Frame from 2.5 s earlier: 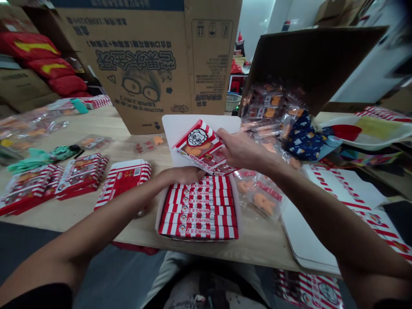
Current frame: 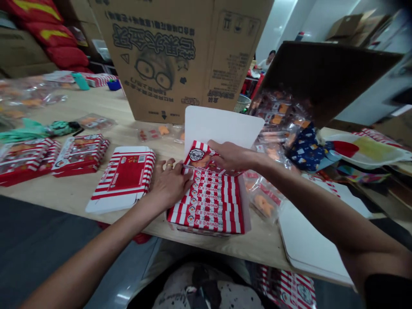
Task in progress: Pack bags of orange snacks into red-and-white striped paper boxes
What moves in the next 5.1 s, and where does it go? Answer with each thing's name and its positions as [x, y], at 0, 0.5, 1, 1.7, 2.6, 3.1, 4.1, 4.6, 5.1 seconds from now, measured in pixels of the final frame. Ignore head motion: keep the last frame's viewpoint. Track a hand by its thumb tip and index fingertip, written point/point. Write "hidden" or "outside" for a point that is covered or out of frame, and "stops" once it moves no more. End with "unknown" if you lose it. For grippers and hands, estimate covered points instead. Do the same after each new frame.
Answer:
large red-and-white striped display box: [209, 202] [207, 199] [208, 198] [209, 195] [208, 195] [202, 195] [204, 198] [203, 199] [198, 206]
small striped snack box: [206, 160] [210, 150] [196, 159] [225, 156] [224, 155] [220, 160] [202, 158] [200, 155] [208, 154]
left hand: [191, 180]/[190, 176] [190, 178]/[187, 175] [190, 180]/[187, 178] [222, 152]/[219, 140] [235, 147]/[230, 147] [222, 154]/[222, 160] [179, 159]/[181, 155] [182, 159]/[178, 146] [208, 160]/[210, 137]
right hand: [212, 157]/[209, 153] [211, 145]/[199, 134] [186, 159]/[181, 153] [242, 157]/[244, 160] [231, 172]/[226, 155] [231, 168]/[228, 172] [232, 172]/[227, 167] [232, 175]/[222, 163] [229, 174]/[216, 163]

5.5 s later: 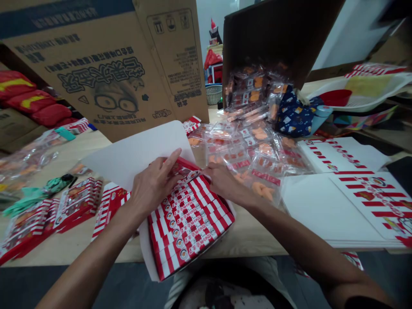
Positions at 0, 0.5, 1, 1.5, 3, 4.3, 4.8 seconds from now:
large red-and-white striped display box: [188, 220] [185, 221] [184, 223] [183, 226] [177, 229] stops
small striped snack box: [182, 171] [178, 174] [178, 175] [174, 179] [148, 199] [165, 193] [160, 195]
left hand: [177, 175]/[178, 152] [166, 175]/[173, 154] [178, 179]/[182, 160] [168, 178]/[177, 160] [115, 208]/[118, 193] [149, 205]/[156, 199] [134, 222]/[145, 198]
right hand: [212, 180]/[201, 180] [211, 182]/[196, 180] [200, 183]/[191, 162] [201, 179]/[189, 171] [183, 175]/[174, 178] [191, 186]/[178, 174] [185, 188]/[172, 177]

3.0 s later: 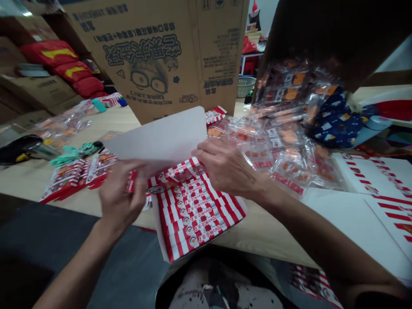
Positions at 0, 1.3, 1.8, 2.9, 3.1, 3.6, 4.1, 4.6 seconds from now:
large red-and-white striped display box: [198, 209] [195, 207] [194, 208] [223, 181] [225, 182] [222, 174] stops
small striped snack box: [175, 175] [187, 174] [181, 175] hidden hidden hidden hidden hidden
left hand: [148, 175]/[153, 163] [171, 182]/[177, 177] [156, 193]/[167, 175] [203, 158]/[201, 146] [203, 157]/[200, 145] [200, 167]/[203, 158] [205, 156]/[200, 147] [213, 176]/[214, 165]
right hand: [211, 160]/[201, 161] [213, 173]/[201, 159] [206, 173]/[194, 161] [249, 159]/[243, 152] [247, 161]/[242, 153] [243, 160]/[239, 145] unknown

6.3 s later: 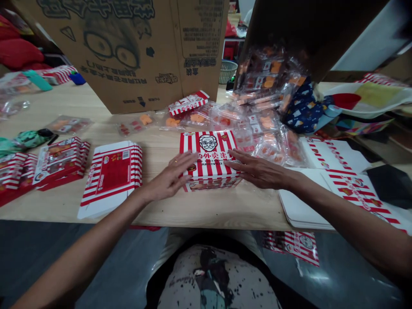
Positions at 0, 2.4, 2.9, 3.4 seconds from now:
large red-and-white striped display box: [209, 160] hidden hidden [218, 153]
black tape dispenser: [390, 185] [390, 185] [366, 175] [349, 175]
right hand: [240, 175]/[224, 163] [360, 190]/[366, 180] [356, 179]/[356, 184] [344, 197]/[340, 201]

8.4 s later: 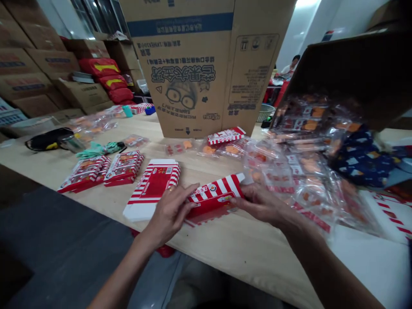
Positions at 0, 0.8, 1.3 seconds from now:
empty striped paper box with red back: [214, 197] [238, 223] [249, 213]
left hand: [194, 206]/[197, 184] [218, 207]/[220, 199] [238, 214]/[240, 224]

